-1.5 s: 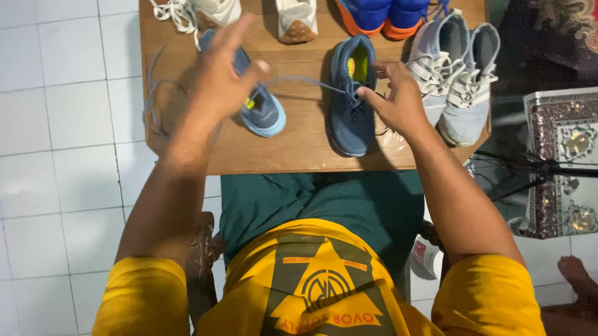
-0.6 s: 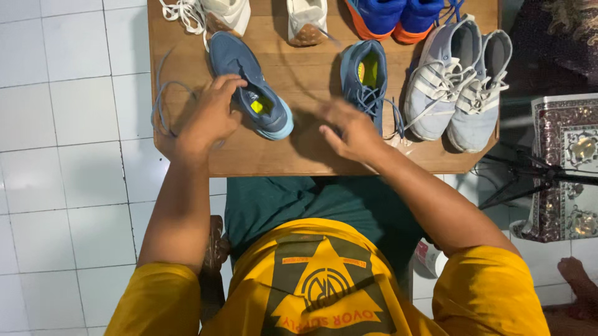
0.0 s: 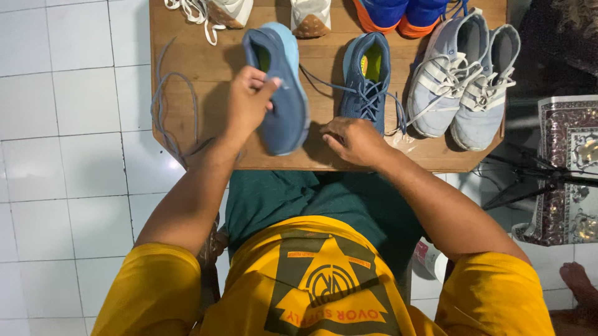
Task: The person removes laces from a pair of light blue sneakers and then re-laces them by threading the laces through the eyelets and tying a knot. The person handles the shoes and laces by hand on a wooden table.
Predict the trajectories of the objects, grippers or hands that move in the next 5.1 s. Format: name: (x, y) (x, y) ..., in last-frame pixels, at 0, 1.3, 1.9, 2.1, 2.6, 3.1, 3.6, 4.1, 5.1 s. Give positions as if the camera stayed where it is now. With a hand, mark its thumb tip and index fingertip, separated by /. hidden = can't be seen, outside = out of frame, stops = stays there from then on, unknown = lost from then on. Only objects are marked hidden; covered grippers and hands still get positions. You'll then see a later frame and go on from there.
blue sneaker with yellow insole: (278, 89) (290, 88) (290, 88) (290, 88) (295, 94) (294, 95) (294, 95) (295, 96) (297, 99)
grey-blue shoelace: (170, 112) (194, 153) (195, 151) (193, 150) (196, 140) stops
left hand: (279, 82)/(270, 84) (307, 109)/(315, 103) (304, 137)/(305, 120) (316, 126)/(316, 122) (301, 117)/(299, 114) (304, 115)/(305, 112) (307, 117)/(305, 115) (311, 118)/(309, 117) (310, 125)/(306, 122)
right hand: (325, 139)/(323, 131) (322, 138)/(314, 118) (323, 127)/(321, 128) (321, 123)/(320, 123) (326, 120)/(321, 110) (322, 123)/(318, 108) (321, 125)/(317, 109) (322, 125)/(317, 113) (321, 126)/(320, 118)

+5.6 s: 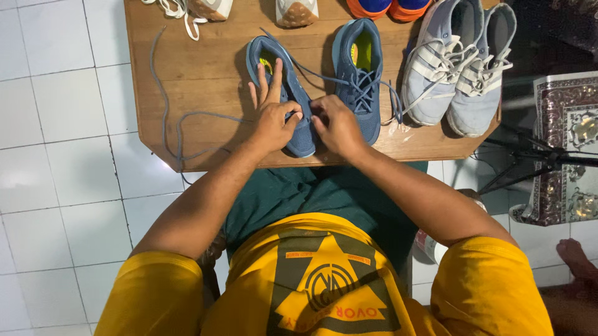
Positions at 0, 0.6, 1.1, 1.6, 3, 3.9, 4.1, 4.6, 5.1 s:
grey-blue shoelace: (180, 145) (307, 109) (310, 110) (311, 105) (296, 123) (328, 106) (319, 106) (359, 95) (368, 100)
left hand: (300, 118)/(298, 117) (283, 105)/(289, 107) (281, 109)/(285, 111) (293, 122)/(281, 120) (134, 109)/(149, 97) (269, 101)/(253, 104) (279, 110)/(259, 115) (270, 110)/(265, 116) (272, 109)/(268, 117)
right hand: (312, 121)/(312, 108) (371, 76)/(372, 78) (591, 36)/(577, 29) (569, 28)/(558, 28) (496, 20)/(495, 22) (587, 23)/(580, 4) (409, 64)/(403, 49) (284, 114)/(279, 106) (279, 114)/(277, 109)

